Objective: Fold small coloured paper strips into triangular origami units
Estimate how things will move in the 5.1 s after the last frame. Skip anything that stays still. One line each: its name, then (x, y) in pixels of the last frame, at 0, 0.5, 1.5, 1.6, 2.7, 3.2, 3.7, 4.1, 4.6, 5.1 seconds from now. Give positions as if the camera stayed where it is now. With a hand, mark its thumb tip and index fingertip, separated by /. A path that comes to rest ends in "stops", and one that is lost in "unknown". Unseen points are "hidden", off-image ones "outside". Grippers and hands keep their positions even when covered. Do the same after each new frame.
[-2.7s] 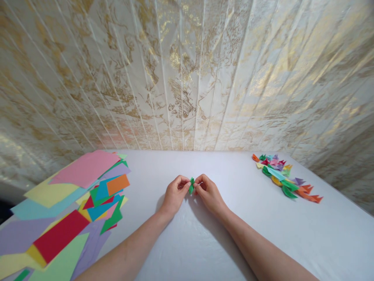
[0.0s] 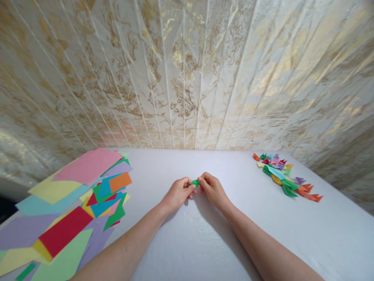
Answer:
small green folded origami paper: (195, 183) (198, 180) (195, 186) (195, 185) (195, 180) (195, 181) (194, 191) stops
left hand: (198, 185)/(195, 190) (195, 183)/(194, 187) (195, 184)/(194, 189) (195, 183)/(194, 188) (196, 179)/(194, 187) (190, 186)/(194, 177) (193, 193)/(196, 192) (193, 193)/(196, 193) (192, 191)/(195, 192) (191, 188)/(192, 191)
right hand: (198, 178)/(201, 185) (202, 174)/(204, 182) (197, 182)/(197, 186) (197, 181)/(199, 186) (200, 175)/(201, 184) (201, 176)/(201, 186) (201, 189)/(202, 193) (201, 191)/(198, 190) (201, 188)/(198, 190) (199, 188)/(199, 190)

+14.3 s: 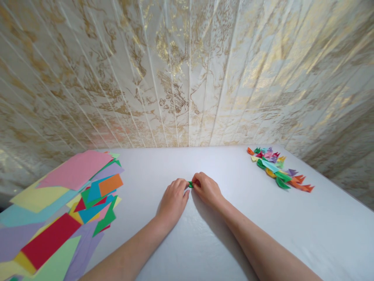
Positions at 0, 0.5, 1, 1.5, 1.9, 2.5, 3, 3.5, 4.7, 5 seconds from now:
small green folded origami paper: (191, 185) (186, 188) (185, 185) (187, 182) (188, 181) (190, 179) (192, 178) (199, 174) (189, 178) (189, 177)
left hand: (187, 191)/(191, 187) (185, 191)/(188, 186) (187, 185)/(187, 186) (188, 181)/(187, 188) (187, 179)/(188, 187) (188, 178)/(190, 186) (189, 179)/(191, 188) (188, 178)/(191, 182) (189, 180)/(190, 187) (190, 181)/(189, 183)
right hand: (196, 184)/(193, 185) (193, 187)/(189, 188) (192, 185)/(190, 184) (189, 181)/(191, 186) (189, 178)/(192, 183) (192, 173)/(196, 181) (189, 176)/(192, 182) (199, 166)/(202, 177) (190, 176)/(193, 183) (189, 179)/(194, 184)

